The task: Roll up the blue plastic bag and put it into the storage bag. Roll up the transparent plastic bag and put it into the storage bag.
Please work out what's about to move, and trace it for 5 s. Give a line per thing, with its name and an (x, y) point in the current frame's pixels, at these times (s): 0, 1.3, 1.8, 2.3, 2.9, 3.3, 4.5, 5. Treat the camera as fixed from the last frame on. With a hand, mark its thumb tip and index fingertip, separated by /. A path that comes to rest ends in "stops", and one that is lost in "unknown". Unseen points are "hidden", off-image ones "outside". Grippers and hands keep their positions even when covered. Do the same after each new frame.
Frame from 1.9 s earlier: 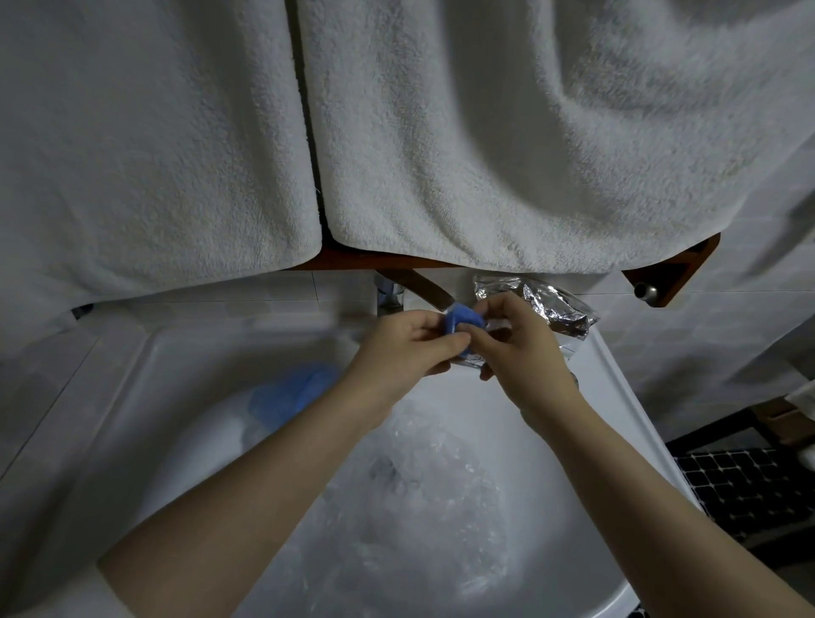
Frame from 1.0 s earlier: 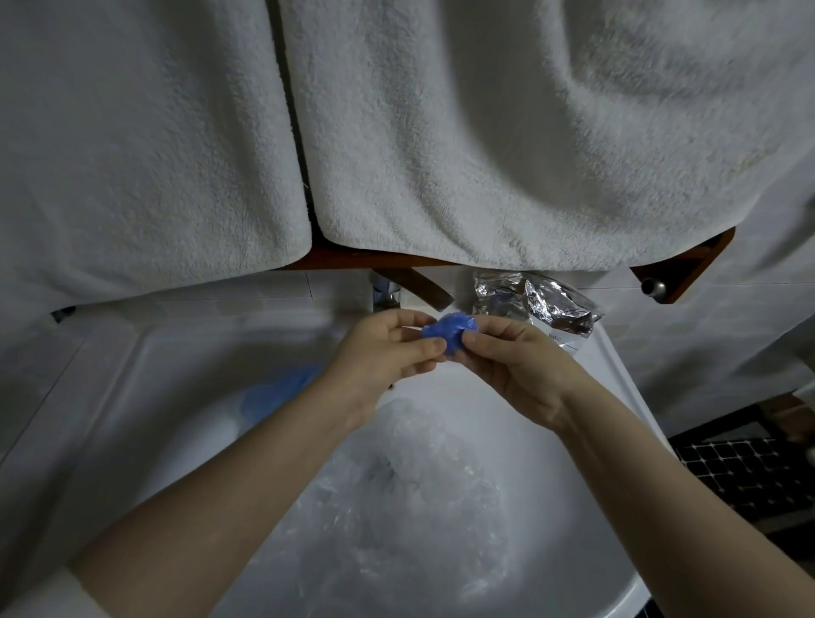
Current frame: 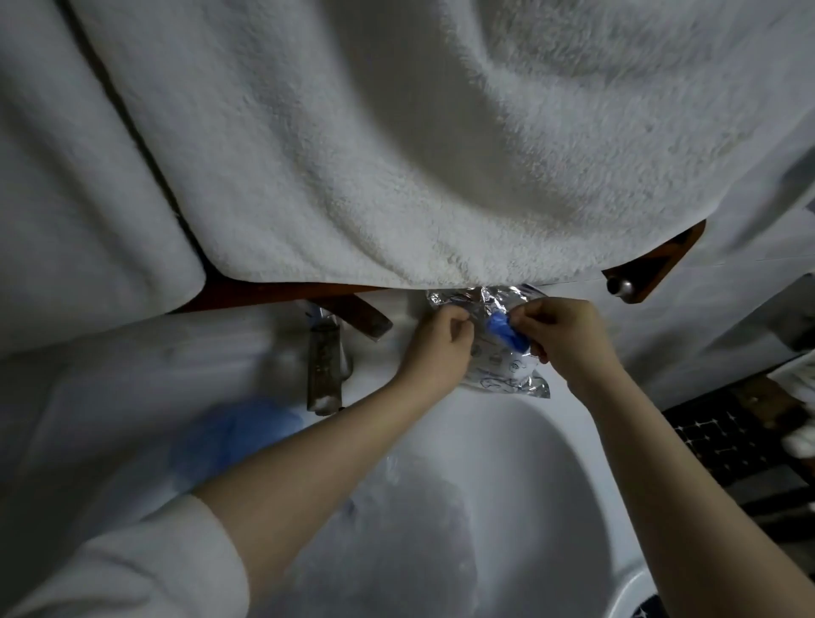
small blue plastic bag: (507, 331) (477, 338) hidden hidden hidden hidden hidden hidden
silver foil storage bag: (494, 350) (475, 371) (462, 329) (459, 326) (466, 333) stops
transparent plastic bag: (401, 510) (401, 510) (401, 510) (391, 517) (359, 536) (316, 484) (167, 532) (193, 463)
left hand: (469, 322)/(473, 317) (445, 333)/(460, 334) (429, 350)/(425, 312) (359, 483)/(370, 458) (358, 442)/(350, 458) (301, 448)/(291, 467) (194, 476)/(171, 481) (186, 401)/(178, 372)
right hand: (514, 321)/(509, 324) (496, 358)/(490, 372) (517, 290)/(507, 304) (465, 348)/(456, 325) (407, 448)/(407, 473) (403, 427)/(398, 409) (271, 442)/(317, 444) (321, 388)/(308, 377)

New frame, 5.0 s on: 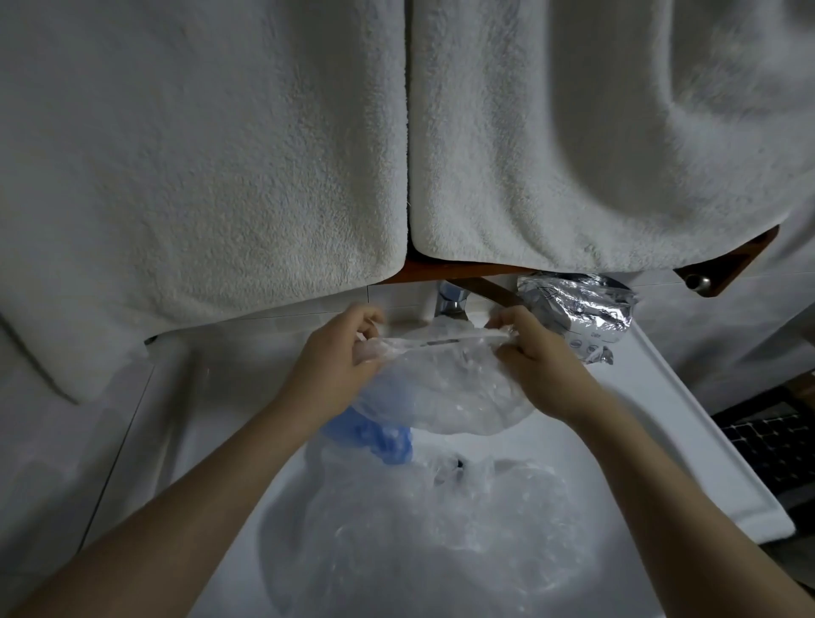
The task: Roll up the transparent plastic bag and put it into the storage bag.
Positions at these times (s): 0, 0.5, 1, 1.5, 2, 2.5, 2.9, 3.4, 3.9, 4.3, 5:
transparent plastic bag: (443, 380) (442, 366) (442, 355) (461, 334) (420, 377) (421, 383) (470, 362) (545, 335) (561, 355) (540, 358) (521, 404)
left hand: (383, 354)/(385, 327) (373, 332)/(379, 328) (363, 323)/(383, 325) (345, 312)/(362, 340) (409, 355)/(425, 360) (410, 351)/(431, 350) (457, 353)/(460, 345) (470, 378)/(503, 350) (506, 360)/(512, 364) (485, 362)/(494, 365) (441, 367)/(469, 398)
right hand: (497, 343)/(488, 333) (499, 328)/(480, 336) (527, 335)/(497, 325) (507, 300)/(491, 281) (426, 467)/(398, 420) (474, 384)/(471, 391) (493, 369)/(478, 371) (571, 355)/(553, 344) (561, 355)/(556, 364) (550, 369)/(549, 367) (596, 346)/(554, 382)

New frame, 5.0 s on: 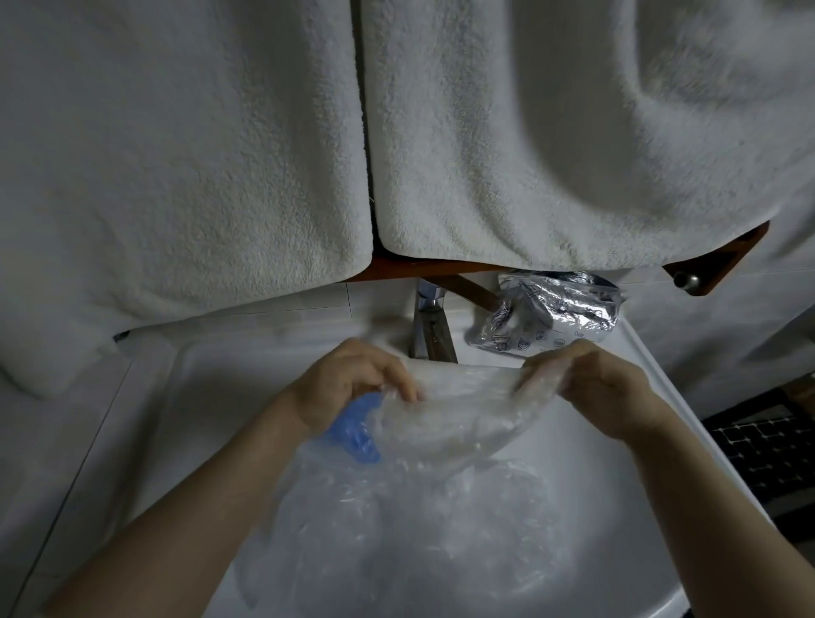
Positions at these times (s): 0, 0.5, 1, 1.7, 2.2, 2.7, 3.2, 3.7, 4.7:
transparent plastic bag: (461, 410) (468, 390) (493, 386) (489, 395) (469, 392) (453, 399) (462, 396) (487, 383) (476, 383)
left hand: (398, 368)/(423, 401) (448, 364)/(430, 366) (462, 370)/(465, 351) (473, 364)/(481, 344) (469, 384)/(463, 353) (436, 382)/(434, 381) (411, 363)/(433, 353) (451, 351)/(467, 349) (471, 375)/(465, 358)
right hand: (555, 349)/(514, 385) (502, 377)/(527, 363) (534, 363)/(546, 370) (521, 350)/(503, 349) (478, 397)/(502, 368) (471, 384)/(477, 377) (508, 383)/(521, 404) (528, 328)/(518, 320) (480, 387)/(501, 359)

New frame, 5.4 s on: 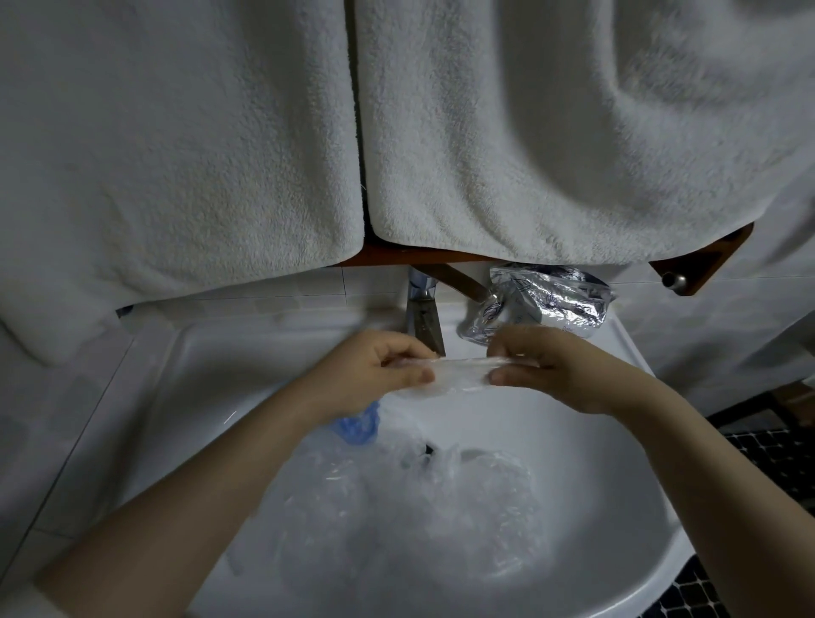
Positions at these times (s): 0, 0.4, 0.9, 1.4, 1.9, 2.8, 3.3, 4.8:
transparent plastic bag: (458, 375) (439, 381) (463, 353) (483, 315) (474, 314) (476, 311) (485, 315) (484, 318)
left hand: (435, 372)/(445, 366) (435, 365)/(414, 377) (430, 318)/(433, 313) (433, 243)/(461, 281) (476, 306)/(483, 314) (502, 340)/(506, 338) (501, 320)/(512, 332) (488, 321)/(504, 320)
right hand: (488, 374)/(497, 378) (469, 389)/(483, 404) (490, 363)/(489, 364) (499, 326)/(509, 324) (529, 357)/(509, 361) (491, 349)/(514, 343) (519, 358)/(508, 358) (499, 339)/(492, 332)

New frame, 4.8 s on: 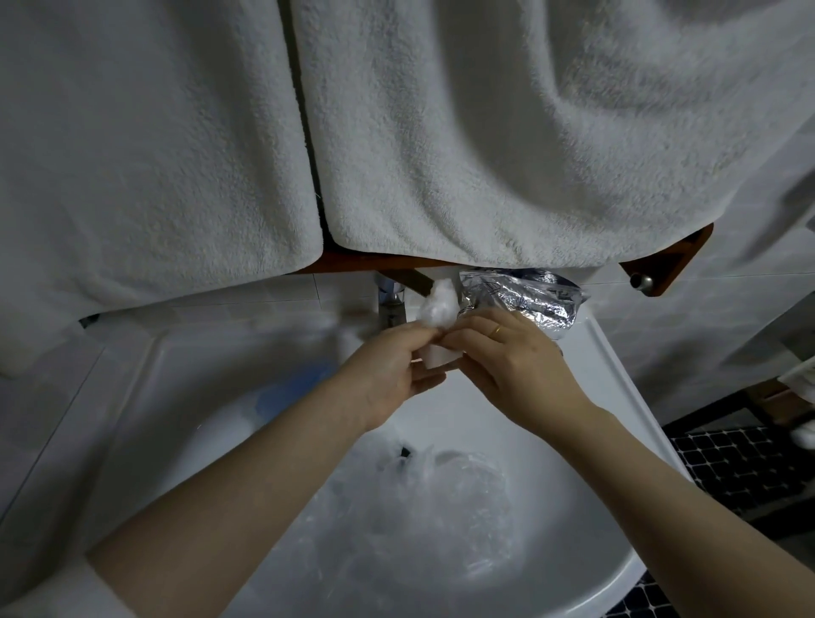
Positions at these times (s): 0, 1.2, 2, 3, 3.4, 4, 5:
silver foil storage bag: (522, 305) (522, 305) (522, 305) (533, 332) (529, 339) (541, 354) (521, 320)
transparent plastic bag: (438, 324) (481, 340) (505, 332) hidden hidden hidden hidden
left hand: (444, 327)/(460, 325) (505, 353)/(495, 330) (499, 327)/(501, 321) (503, 291)/(506, 286) (505, 297)/(500, 295) (525, 324)/(518, 324) (498, 338)/(509, 343)
right hand: (450, 345)/(446, 337) (472, 287)/(491, 324) (503, 295)/(506, 326) (572, 277)/(591, 289) (561, 286)/(558, 289) (549, 305)/(548, 306) (539, 300)/(550, 288)

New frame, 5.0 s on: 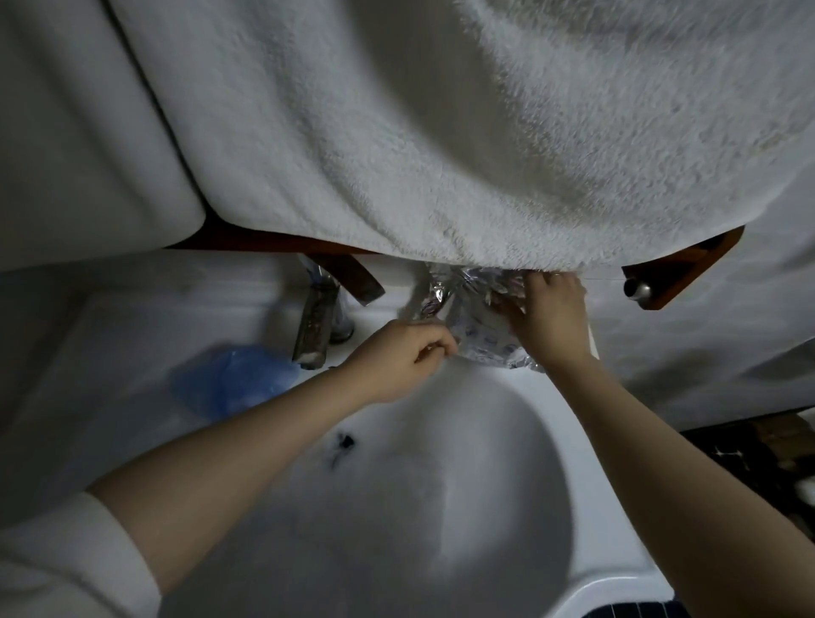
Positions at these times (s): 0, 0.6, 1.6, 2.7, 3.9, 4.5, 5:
silver foil storage bag: (484, 319) (469, 311) stops
transparent plastic bag: (395, 510) (395, 510) (311, 412) (343, 399) (353, 360) (337, 360) (328, 351)
left hand: (437, 345)/(451, 351) (373, 430)/(386, 443) (244, 356)/(243, 371) (294, 396)/(310, 389) (239, 328)/(253, 336) (170, 295)/(201, 321) (179, 349)/(201, 321)
right hand: (507, 297)/(524, 284) (410, 488)/(450, 458) (305, 406)/(310, 411) (295, 431)/(311, 404) (361, 362)/(351, 350) (388, 339)/(345, 329) (377, 344)/(338, 319)

